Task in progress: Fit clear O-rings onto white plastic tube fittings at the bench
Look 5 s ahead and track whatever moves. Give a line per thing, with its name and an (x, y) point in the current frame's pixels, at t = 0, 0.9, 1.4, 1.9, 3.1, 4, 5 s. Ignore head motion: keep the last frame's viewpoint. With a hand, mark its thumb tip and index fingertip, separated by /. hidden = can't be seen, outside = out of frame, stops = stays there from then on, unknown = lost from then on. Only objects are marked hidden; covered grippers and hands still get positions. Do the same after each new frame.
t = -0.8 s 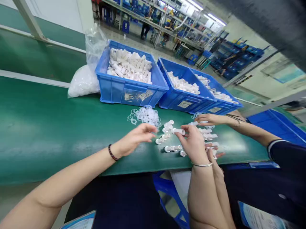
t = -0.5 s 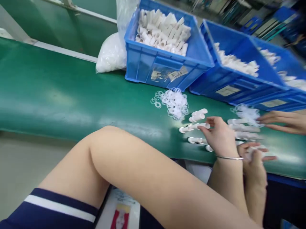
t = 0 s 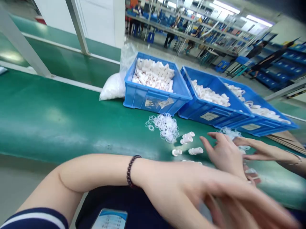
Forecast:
handful of white tube fittings: hidden hidden (144, 78) (146, 88) (139, 113) stops
handful of white tube fittings: hidden hidden hidden hidden hidden (150, 83) (162, 60)
left hand: (206, 205)/(233, 182) (136, 116)/(138, 114) (136, 116)/(138, 115) (137, 118)/(134, 106) (139, 122)/(141, 110) (139, 121)/(139, 109) (141, 123)/(136, 103)
right hand: (202, 136)/(206, 133) (141, 84)/(142, 75) (143, 84)/(142, 75) (140, 95)/(137, 76) (148, 93)/(144, 84) (149, 87)/(148, 87) (164, 65)/(161, 65)

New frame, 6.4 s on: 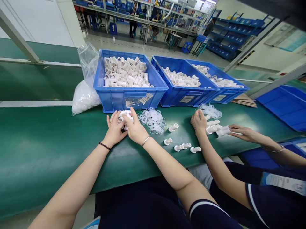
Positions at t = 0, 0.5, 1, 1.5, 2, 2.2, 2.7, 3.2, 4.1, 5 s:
handful of white tube fittings: (125, 116) (130, 120) stops
white tube fitting: hidden hidden hidden hidden (115, 124) (114, 123) (106, 120) (102, 122) (119, 129) (131, 134)
clear O-ring: hidden hidden hidden hidden hidden hidden (141, 129) (127, 146) (131, 139) (138, 132)
left hand: (128, 130)/(129, 120) (131, 131)/(134, 128) (133, 135)/(133, 131) (135, 139)/(135, 134) (118, 124)/(116, 119) (117, 122)/(114, 118) (107, 121)/(104, 117) (99, 120)/(100, 118) (117, 124)/(121, 124) (138, 136)/(133, 132)
right hand: (129, 127)/(121, 116) (128, 135)/(122, 123) (157, 157)/(155, 146) (146, 132)/(145, 130) (141, 129)/(140, 130) (140, 129)/(141, 130) (143, 127)/(143, 127) (129, 140)/(129, 142) (133, 135)/(132, 136) (138, 131)/(139, 132)

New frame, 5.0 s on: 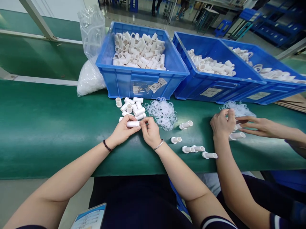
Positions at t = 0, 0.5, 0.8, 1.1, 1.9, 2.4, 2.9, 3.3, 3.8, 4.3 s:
white tube fitting: (133, 124) (135, 128) (133, 121) (135, 119) (136, 119) (138, 121) hidden hidden hidden (144, 125)
white tube fitting: (121, 119) (121, 119) (121, 119) (121, 119) (121, 119) (121, 119) (123, 131) (134, 125) (134, 124) (134, 129)
clear O-ring: hidden hidden hidden hidden hidden hidden hidden (146, 119) (141, 121) (139, 127)
left hand: (140, 128)/(136, 122) (139, 131)/(138, 125) (135, 121)/(135, 117) (134, 118)/(135, 117) (134, 119)/(134, 117) (135, 121)/(134, 116) (126, 134)/(124, 131) (137, 129)/(137, 124) (138, 126)/(134, 121) (139, 130)/(136, 128)
right hand: (142, 122)/(142, 123) (140, 121)/(141, 123) (140, 120)/(138, 120) (139, 121)/(137, 118) (137, 123)/(136, 118) (137, 123)/(138, 119) (151, 116)/(149, 116) (149, 118)/(148, 120) (142, 121)/(143, 122) (140, 123)/(140, 124)

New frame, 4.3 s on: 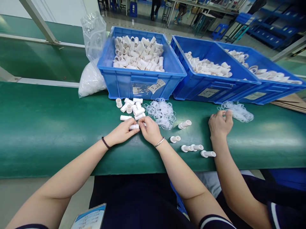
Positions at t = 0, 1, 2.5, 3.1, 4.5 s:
white tube fitting: (144, 125) (143, 126) (152, 122) hidden hidden
white tube fitting: (134, 127) (133, 123) hidden (148, 124) (145, 124)
white tube fitting: (126, 118) hidden (132, 122) (135, 130) (133, 123)
clear O-ring: hidden hidden (146, 119) (140, 128) hidden
left hand: (139, 129)/(136, 128) (134, 117)/(136, 119) (137, 125)/(136, 120) (139, 133)/(137, 129) (134, 118)/(135, 119)
right hand: (140, 123)/(139, 123) (137, 121)/(136, 119) (148, 118)/(145, 118) (139, 123)/(138, 123) (138, 120)/(136, 119)

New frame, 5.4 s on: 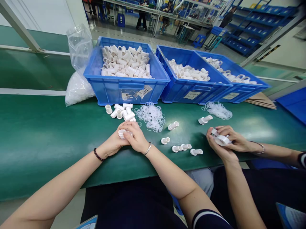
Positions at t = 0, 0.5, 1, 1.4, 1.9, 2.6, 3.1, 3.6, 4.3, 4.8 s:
white tube fitting: (122, 134) (113, 128) (112, 130) (116, 132) (121, 133) (120, 133) (125, 136) (129, 139) (169, 135) (185, 125)
pair of ringed white fittings: hidden (121, 126) (124, 124) (131, 120) (216, 153) hidden hidden hidden hidden hidden
left hand: (134, 142)/(133, 124) (126, 132)/(124, 117) (125, 131)/(125, 117) (126, 135)/(127, 118) (131, 139)/(133, 128) (130, 138)/(132, 128) (132, 142)/(134, 127) (132, 141)/(137, 131) (120, 125)/(121, 119) (127, 123)/(126, 117)
right hand: (122, 134)/(119, 129) (122, 139)/(121, 131) (128, 131)/(128, 125) (135, 125)/(136, 118) (217, 152)/(218, 145) (204, 134)/(207, 126) (195, 140)/(197, 132) (135, 149)/(128, 144) (174, 133)/(172, 129) (147, 121)/(145, 121)

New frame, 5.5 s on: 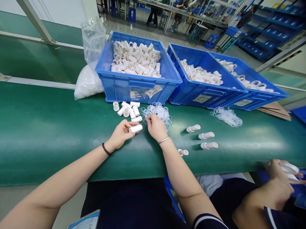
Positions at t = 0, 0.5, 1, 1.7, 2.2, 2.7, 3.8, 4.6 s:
white tube fitting: (136, 128) (133, 127) (133, 133) (131, 129) (152, 122) hidden (142, 134) (142, 127)
white tube fitting: (126, 112) (126, 112) (126, 112) (126, 112) (126, 113) (129, 123) (134, 124) (136, 124)
clear O-ring: (145, 120) (138, 126) (136, 132) hidden hidden hidden hidden hidden
clear O-ring: hidden hidden hidden hidden (143, 124) (143, 122) (137, 124) hidden
left hand: (137, 133)/(130, 130) (137, 129)/(138, 126) (136, 136)/(133, 132) (132, 124)/(133, 127) (126, 117)/(127, 112) (134, 127)/(130, 118) (135, 126)/(134, 124) (134, 124)/(134, 122)
right hand: (148, 119)/(147, 120) (141, 124)/(140, 125) (137, 127)/(137, 129) (135, 126)/(133, 124) (146, 119)/(145, 120) (145, 121)/(144, 122) (137, 123)/(137, 124) (133, 127)/(135, 123)

